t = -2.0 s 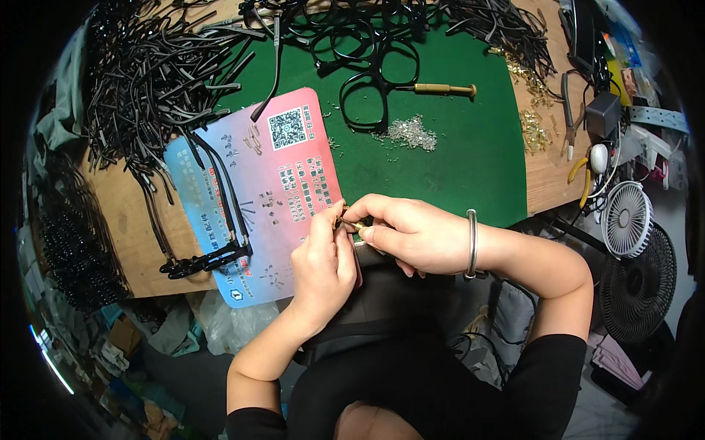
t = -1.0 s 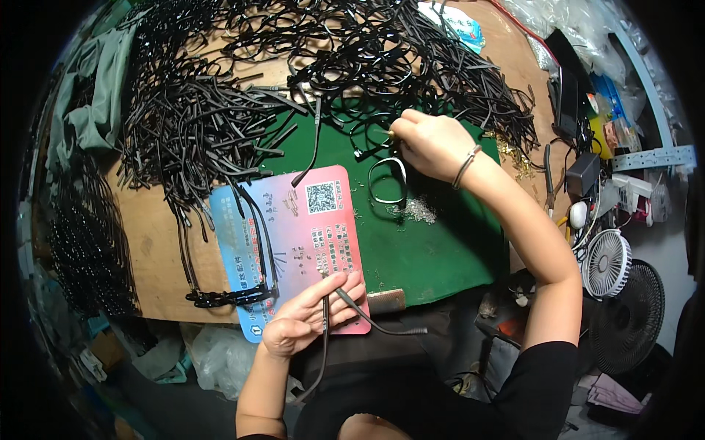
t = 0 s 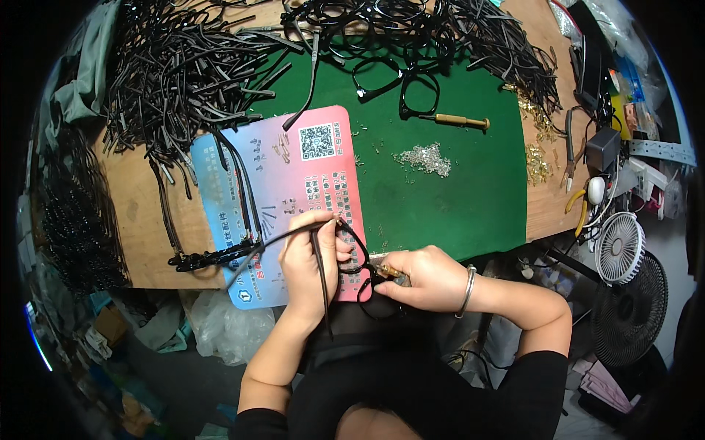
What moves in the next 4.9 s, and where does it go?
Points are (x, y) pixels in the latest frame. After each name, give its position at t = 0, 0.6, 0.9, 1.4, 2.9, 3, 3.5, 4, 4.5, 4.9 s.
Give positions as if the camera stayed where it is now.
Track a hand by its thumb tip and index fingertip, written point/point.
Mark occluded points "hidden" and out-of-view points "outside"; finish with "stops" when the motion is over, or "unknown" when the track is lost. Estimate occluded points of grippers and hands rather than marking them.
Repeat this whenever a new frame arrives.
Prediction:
small brass-tipped electric screwdriver: (394, 274) (415, 243) (430, 236) (427, 239) (402, 227) (398, 225) (394, 219) (414, 243) (424, 234) (417, 241)
black eyeglass front: (366, 267) (357, 274) (352, 277) (365, 278) (349, 283) (350, 282) (354, 282) (344, 231) (345, 226) (337, 217)
dark eyeglass temple arm: (275, 239) (297, 258) (296, 266) (308, 268) (289, 240) (288, 234) (297, 214) (291, 159) (287, 169) (274, 163)
dark eyeglass temple arm: (323, 284) (329, 293) (323, 293) (341, 297) (323, 291) (324, 291) (331, 292) (329, 242) (323, 316) (363, 351)
left hand: (330, 223)/(329, 215) (332, 221)/(338, 214) (337, 226)/(341, 218) (345, 228)/(350, 220) (344, 227)/(350, 220) (345, 225)/(349, 218) (345, 224)/(349, 217) (322, 174)/(325, 158) (342, 287)/(346, 280) (349, 288)/(355, 278)
right hand: (380, 287)/(388, 277) (410, 271)/(408, 225) (425, 252)/(405, 231) (421, 254)/(402, 227) (391, 252)/(370, 232) (391, 249)/(373, 229) (387, 243)/(364, 222) (400, 274)/(387, 236) (415, 254)/(396, 230) (414, 255)/(393, 235)

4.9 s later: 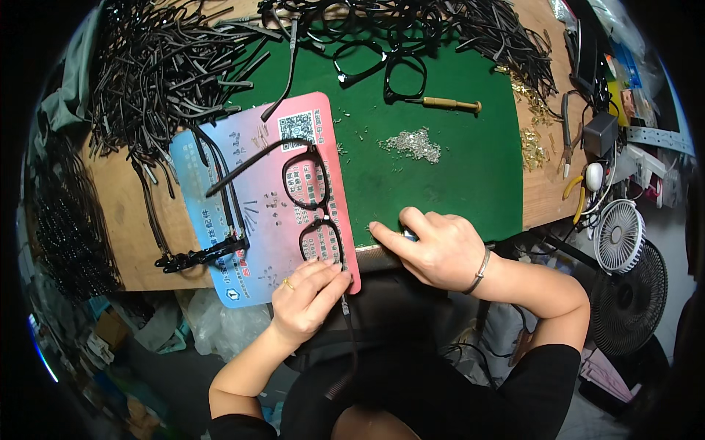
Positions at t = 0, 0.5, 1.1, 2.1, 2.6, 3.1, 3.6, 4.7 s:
small brass-tipped electric screwdriver: (408, 233) (404, 237) (403, 231) (389, 263) (379, 258) (405, 251) (412, 229) (408, 225)
black eyeglass front: (323, 211) (325, 211) (320, 210) (325, 209) (322, 206) (322, 206) (208, 251) (208, 251)
dark eyeglass temple arm: (256, 157) (271, 162) (243, 144) (250, 141) (248, 135) (272, 109) (236, 177) (236, 177)
dark eyeglass temple arm: (354, 350) (324, 338) (316, 310) (303, 341) (299, 335) (274, 317) (158, 205) (158, 205)
dark eyeglass temple arm: (292, 71) (292, 71) (292, 71) (292, 71) (292, 71) (292, 71) (292, 71) (285, 41)
left hand: (338, 285)/(344, 274) (339, 282)/(337, 279) (339, 278)/(337, 276) (336, 270)/(336, 269) (340, 272)/(336, 268) (342, 272)/(335, 273) (289, 355)/(261, 342) (280, 59)/(264, 38)
right hand: (405, 248)/(382, 228) (405, 248)/(379, 228) (397, 244)/(374, 226) (387, 282)/(358, 268) (378, 276)/(359, 256) (398, 271)/(383, 249) (407, 239)/(396, 213) (398, 235)/(391, 215)

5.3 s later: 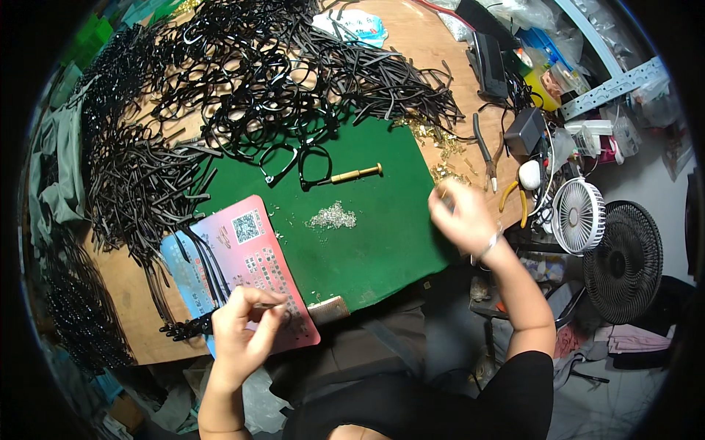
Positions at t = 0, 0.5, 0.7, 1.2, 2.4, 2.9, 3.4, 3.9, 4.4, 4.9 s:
small brass-tipped electric screwdriver: (446, 198) (466, 175) (379, 271) (359, 280) (371, 247) (365, 247) (332, 292) (323, 295) (324, 292) (321, 303)
dark eyeglass temple arm: (268, 306) (304, 307) (340, 307) (331, 312) (300, 294) stops
left hand: (279, 305)/(273, 302) (310, 317)/(305, 292) (340, 320)/(342, 293) (336, 322)/(337, 297) (303, 297)/(302, 275) (299, 296)/(300, 280) (305, 295)/(303, 280) (304, 294)/(300, 275) stops
right hand: (431, 204)/(436, 202) (447, 177)/(453, 177) (360, 290)/(360, 284) (330, 291)/(331, 284) (362, 263)/(345, 239) (362, 263)/(340, 238) (342, 299)/(322, 280) (330, 304)/(314, 287) (320, 294)/(312, 290) (329, 309)/(313, 287)

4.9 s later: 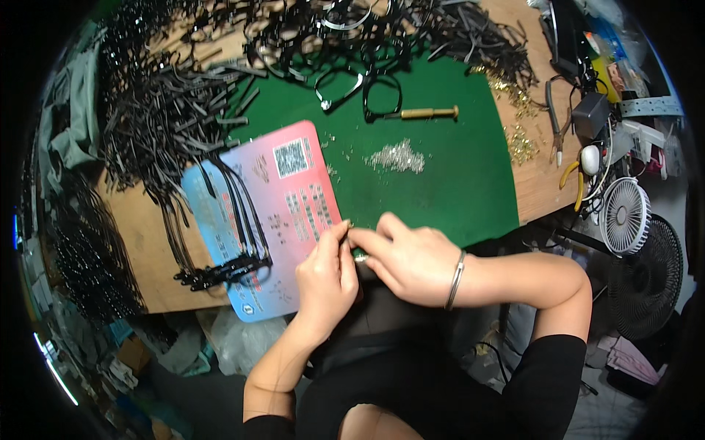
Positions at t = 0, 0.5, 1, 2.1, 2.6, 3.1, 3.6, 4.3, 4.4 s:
small brass-tipped electric screwdriver: (365, 256) (408, 216) (418, 217) (418, 216) (522, 176) (510, 127) (492, 161) (422, 228) (420, 224)
dark eyeglass temple arm: (344, 240) hidden hidden (346, 121) hidden hidden hidden (356, 279) (356, 280)
dark eyeglass temple arm: hidden hidden hidden (437, 123) (417, 136) (360, 281) (375, 256) (380, 267) (381, 267)
left hand: (342, 242)/(342, 221) (358, 164)/(359, 149) (392, 83)/(396, 70) (409, 165)/(430, 157) (427, 158)/(425, 148) (357, 256)/(364, 215) (370, 255)/(379, 234) (380, 265)/(391, 254) (380, 265)/(391, 255)
right hand: (374, 264)/(358, 236) (403, 231)/(396, 202) (404, 226)/(400, 204) (402, 226)/(403, 202) (508, 176)/(507, 172) (502, 128)/(506, 125) (472, 171)/(470, 165) (385, 247)/(384, 240) (384, 245)/(383, 239)

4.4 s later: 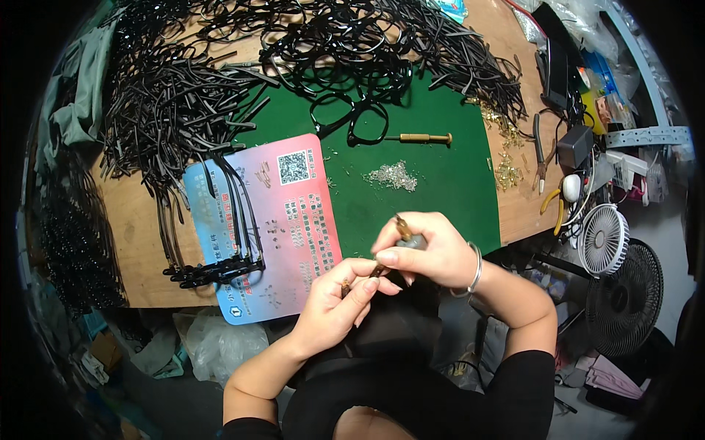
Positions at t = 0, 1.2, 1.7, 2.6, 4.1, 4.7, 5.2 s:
small brass-tipped electric screwdriver: (411, 239) (418, 216) (371, 258) (352, 265) hidden (395, 220) hidden
dark eyeglass temple arm: (348, 288) (316, 273) (316, 266) hidden hidden (321, 318) (304, 284)
dark eyeglass temple arm: (372, 277) (329, 257) (327, 250) (328, 255) (313, 244) (335, 307) (312, 252)
left hand: (372, 276)/(381, 267) (329, 261)/(334, 241) (327, 257)/(330, 237) (326, 263)/(328, 232) (318, 244)/(320, 224) (315, 262)/(325, 229) (318, 258)/(322, 252)
right hand: (377, 255)/(376, 251) (405, 231)/(394, 202) (375, 266)/(357, 243) (355, 266)/(339, 258) (388, 259)/(382, 230) (383, 227)/(389, 216) (383, 87)/(388, 88)

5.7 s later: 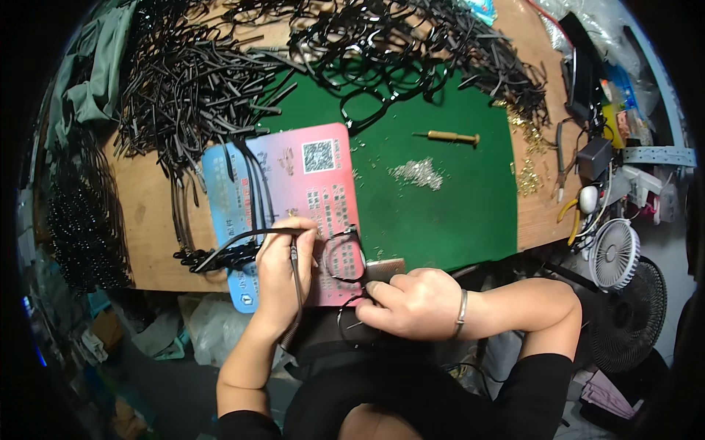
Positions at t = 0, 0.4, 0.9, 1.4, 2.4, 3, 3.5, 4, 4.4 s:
small brass-tipped electric screwdriver: hidden hidden (417, 244) (423, 247) (410, 241) (384, 243) (378, 234) (406, 247) (406, 251)
dark eyeglass temple arm: (298, 297) (322, 300) (336, 305) (334, 308) (332, 308) (325, 305) (333, 305) (327, 286) (284, 314)
dark eyeglass temple arm: (248, 234) (273, 251) (307, 283) (294, 278) (291, 271) (288, 227) (288, 230) (290, 222) (283, 176)
black eyeglass front: (361, 286) (351, 289) (348, 293) (349, 293) (347, 293) (343, 296) (345, 297) (335, 257) (334, 238)
left hand: (309, 234)/(309, 231) (329, 239)/(331, 234) (336, 245)/(337, 237) (333, 244)/(337, 236) (337, 243)/(341, 235) (336, 238)/(339, 231) (335, 235)/(338, 231) (321, 211)/(321, 200) (313, 250)/(326, 224)
right hand: (384, 308)/(382, 304) (381, 307)/(370, 301) (398, 271)/(391, 233) (418, 259)/(397, 235) (402, 259)/(377, 237) (378, 259)/(354, 241) (374, 254)/(355, 232) (393, 281)/(385, 250) (415, 269)/(399, 241)

